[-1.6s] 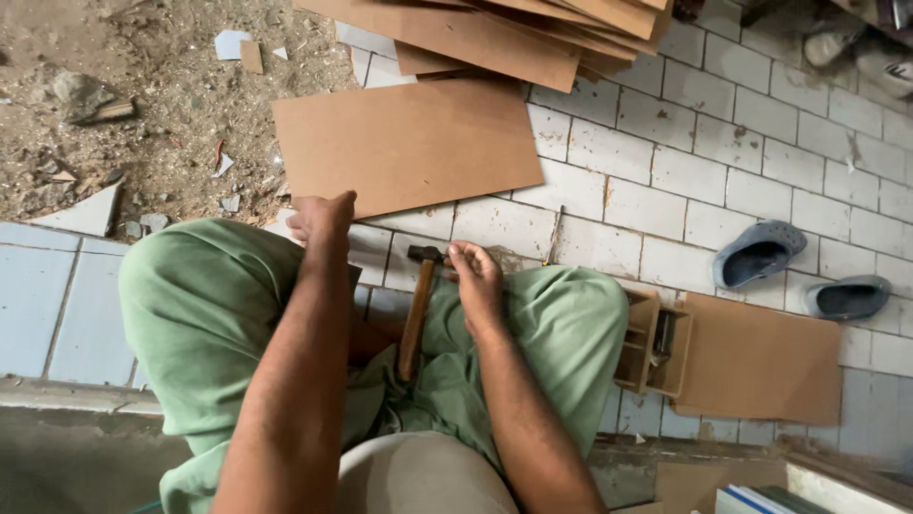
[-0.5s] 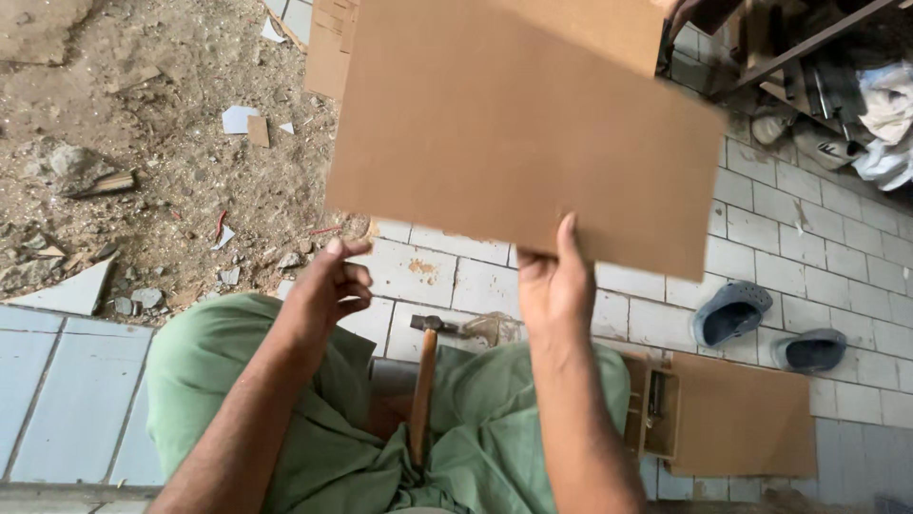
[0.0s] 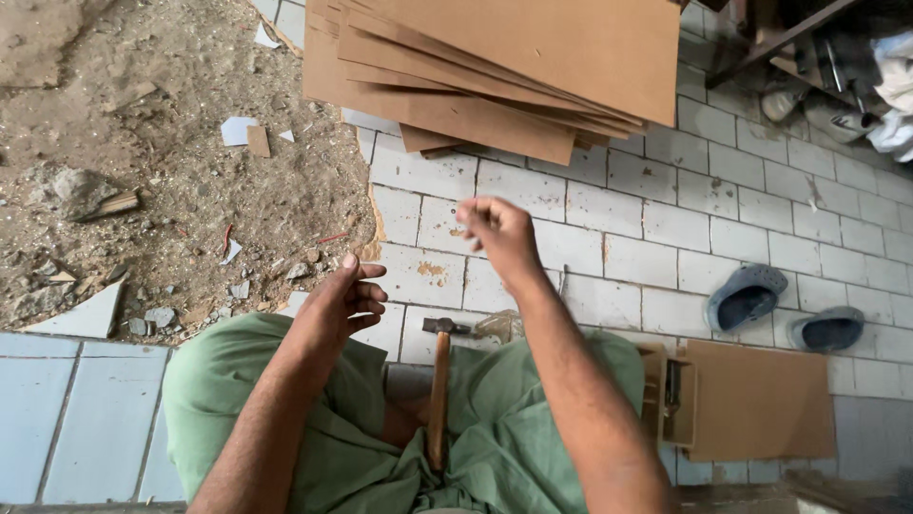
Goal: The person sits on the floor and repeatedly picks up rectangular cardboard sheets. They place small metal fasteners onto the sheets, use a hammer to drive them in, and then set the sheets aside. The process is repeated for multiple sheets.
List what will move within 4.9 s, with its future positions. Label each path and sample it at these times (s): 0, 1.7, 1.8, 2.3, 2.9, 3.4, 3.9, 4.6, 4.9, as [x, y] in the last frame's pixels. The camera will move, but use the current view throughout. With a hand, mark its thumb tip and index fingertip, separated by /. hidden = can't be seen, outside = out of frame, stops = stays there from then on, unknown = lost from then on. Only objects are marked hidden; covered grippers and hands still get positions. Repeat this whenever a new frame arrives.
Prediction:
brown cardboard sheet: hidden [804, 422] [765, 407] [475, 306] [581, 327] [413, 402] [421, 408] [454, 395] [454, 395]
small metal fastener: hidden hidden hidden hidden hidden hidden hidden [657, 509] [585, 498]
right hand: [468, 211]/[468, 207] [800, 477]/[811, 459] [792, 490]/[800, 473] [647, 480]/[642, 460] [656, 426]/[655, 429] [631, 421]/[630, 423] [628, 419]/[624, 417] [670, 512]/[664, 504] [659, 473]/[651, 458]

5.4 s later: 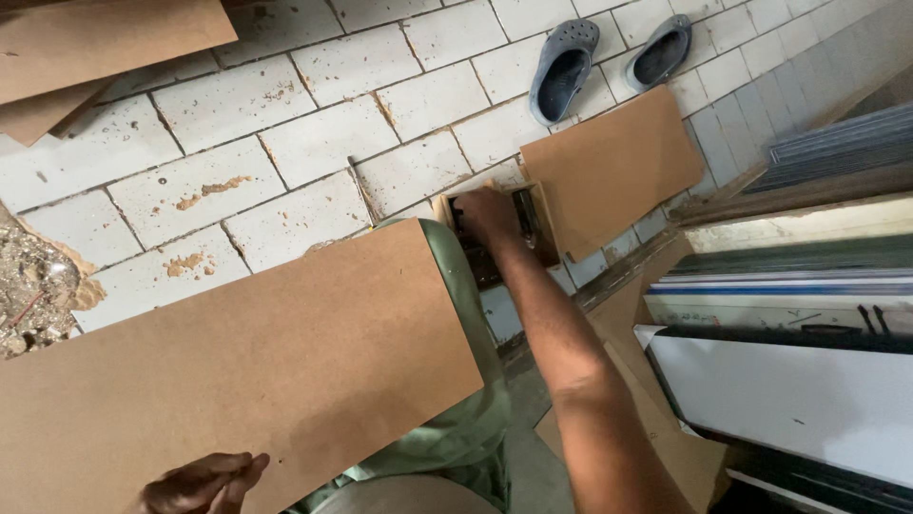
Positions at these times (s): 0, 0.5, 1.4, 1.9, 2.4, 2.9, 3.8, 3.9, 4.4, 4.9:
brown cardboard sheet: [250, 374] [250, 374] [250, 374] [250, 374] [250, 374] [235, 383] [102, 278] [86, 297] [115, 305] [138, 265]
small metal fastener: [261, 457] [234, 433] [272, 464] [256, 481] [271, 481] [254, 484] [72, 479] [64, 478] [29, 476] [34, 484]
left hand: [231, 473]/[240, 466] [236, 446]/[228, 439] [256, 490]/[257, 472] outside/[224, 505] outside outside outside/[153, 463] outside/[118, 471] outside/[66, 494] outside/[77, 484]
right hand: [467, 215]/[464, 213] [471, 202]/[477, 196] [298, 473]/[290, 458] [291, 476]/[285, 461] [282, 476]/[278, 469] [257, 479]/[256, 457] [91, 508]/[86, 462] [119, 491]/[118, 458] [220, 185]/[228, 180] [233, 191]/[240, 191]

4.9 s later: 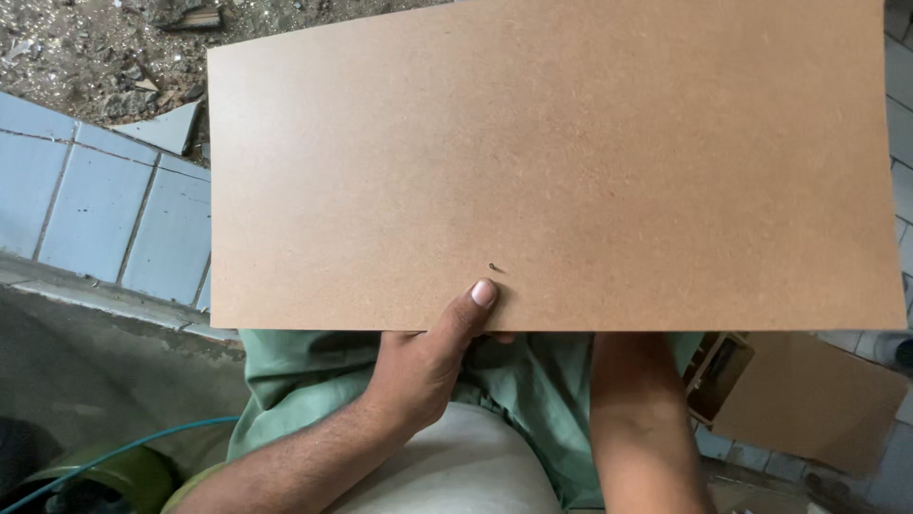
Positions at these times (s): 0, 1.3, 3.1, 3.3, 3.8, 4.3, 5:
brown cardboard sheet: [556, 171] [422, 155] [457, 146] [481, 149] [486, 130] [484, 127] [497, 110]
wooden-handled hammer: hidden hidden hidden [507, 250] [507, 250] [509, 238] [598, 170]
yellow and black screwdriver: hidden [511, 344] [480, 238] [602, 182] [609, 200] [615, 212] [615, 212]
small metal fastener: [495, 267] [462, 251] hidden hidden hidden hidden hidden
left hand: [479, 290]/[487, 284] [451, 277]/[471, 278] [523, 191]/[527, 194] [538, 187]/[540, 189] [514, 151]/[508, 162] [513, 171]/[507, 145] [507, 176]/[521, 141]
right hand: [619, 174]/[613, 175] [512, 402]/[511, 381] [541, 307]/[526, 286] [649, 243]/[647, 221] [641, 213]/[639, 217] [512, 245]/[526, 253] [589, 174]/[599, 170]

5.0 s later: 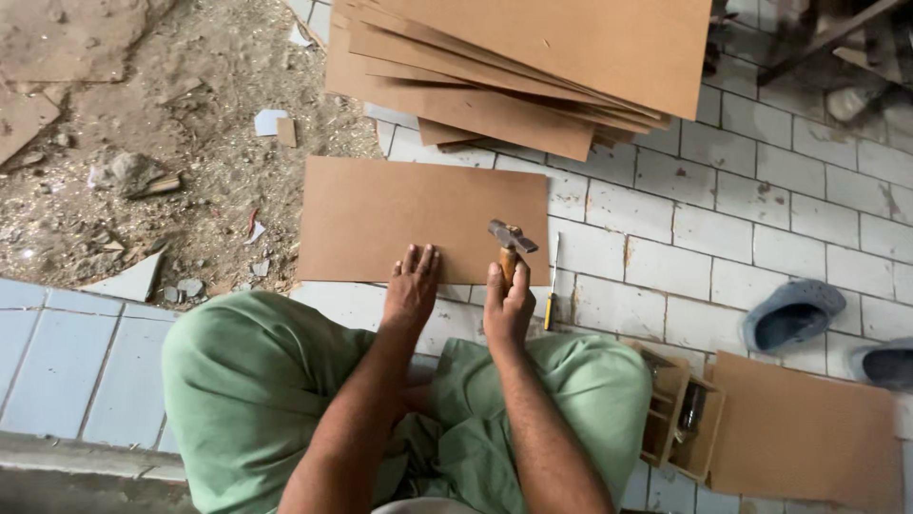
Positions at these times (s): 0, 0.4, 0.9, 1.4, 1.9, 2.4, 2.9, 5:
brown cardboard sheet: [424, 223] [424, 223] [424, 223] [424, 223] [419, 226] [461, 234] [493, 161] [631, 72]
wooden-handled hammer: [509, 260] [461, 252] [454, 253] [450, 256] [447, 376] [422, 401] stops
left hand: [432, 277]/[438, 245] [405, 258]/[387, 221] [401, 261]/[384, 223] [400, 259]/[382, 224] [356, 232]/[337, 232] [376, 277]/[345, 257] [250, 220]/[298, 223] [409, 310]/[417, 301]
right hand: [492, 268]/[503, 262] [453, 256]/[468, 257] [446, 258]/[462, 262] [437, 257]/[454, 264] [434, 329]/[434, 337] [517, 310]/[495, 309] [524, 267]/[525, 252] outside

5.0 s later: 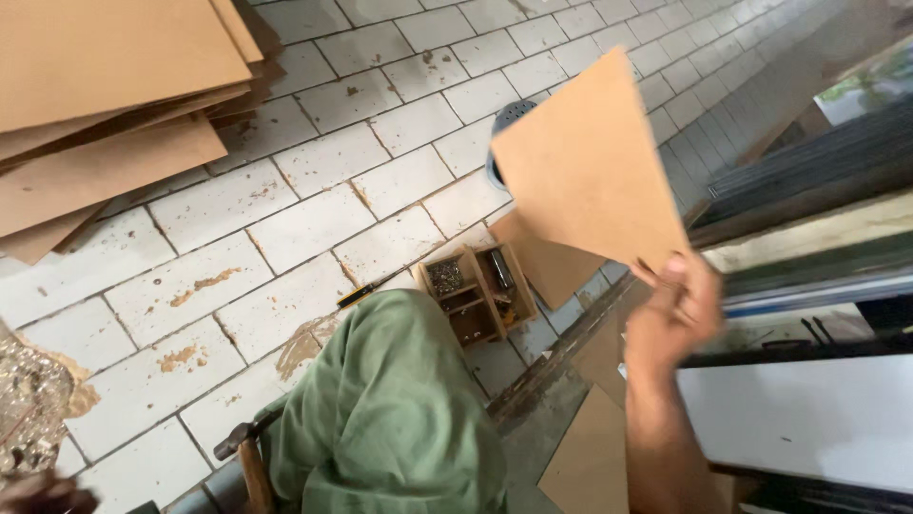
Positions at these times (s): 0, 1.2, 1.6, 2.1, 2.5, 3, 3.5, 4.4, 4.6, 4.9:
brown cardboard sheet: [592, 171] outside outside outside outside stops
small metal fastener: hidden hidden hidden hidden hidden [395, 421] outside outside outside outside
left hand: [76, 476]/[97, 449] outside outside [224, 413]/[212, 369] outside/[159, 462] [359, 483]/[344, 455] outside outside outside outside
right hand: [674, 263]/[673, 250] [382, 381]/[386, 334] [447, 307]/[446, 286] [459, 317]/[463, 319] [467, 327]/[460, 322] [413, 420]/[411, 405] [407, 316]/[406, 308] [426, 288]/[433, 289] [430, 289]/[438, 291] [430, 274]/[434, 274]

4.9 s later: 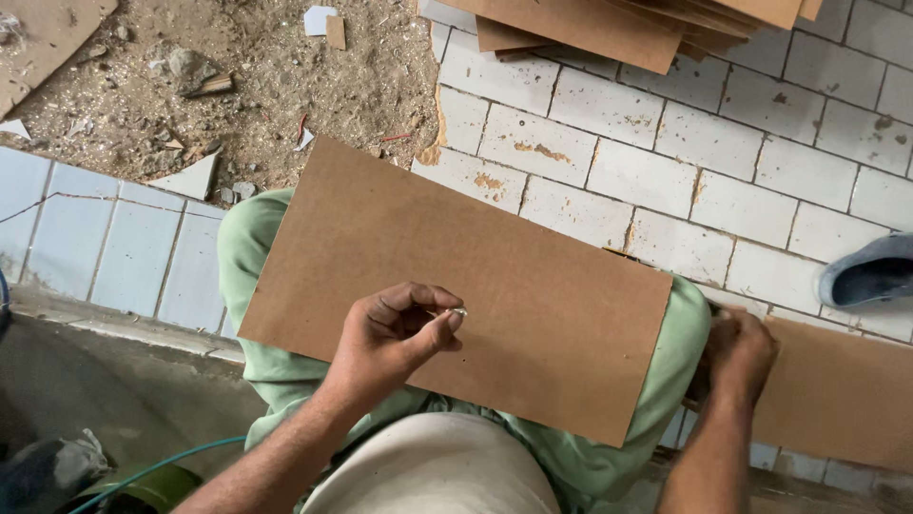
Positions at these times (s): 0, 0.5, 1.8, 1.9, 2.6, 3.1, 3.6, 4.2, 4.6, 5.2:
brown cardboard sheet: [459, 290] [459, 290] [459, 290] [459, 290] [431, 290] [419, 299] [610, 131] [411, 141] [373, 119] [422, 128]
yellow and black screwdriver: [623, 256] [623, 256] [623, 256] [623, 256] [623, 256] [623, 256] [630, 256] [639, 257] [645, 257] hidden
small metal fastener: [461, 311] [560, 366] [528, 372] [513, 377] [442, 365] [435, 363] [586, 249] [422, 218] [367, 177] [389, 183]
left hand: [453, 323]/[456, 311] [546, 377]/[543, 364] [498, 402]/[513, 377] [475, 403]/[487, 382] [399, 382]/[411, 400] [389, 355]/[402, 391] [481, 347]/[505, 329] [416, 231]/[411, 227] [359, 180]/[354, 170] [371, 191]/[380, 183]
right hand: [735, 311]/[733, 315] [589, 399]/[588, 389] [538, 381]/[540, 368] [530, 375]/[531, 365] [451, 359]/[452, 356] [420, 388]/[446, 353] [599, 271]/[605, 258] [490, 253]/[502, 227] [583, 228]/[596, 212] [573, 144]/[574, 140]

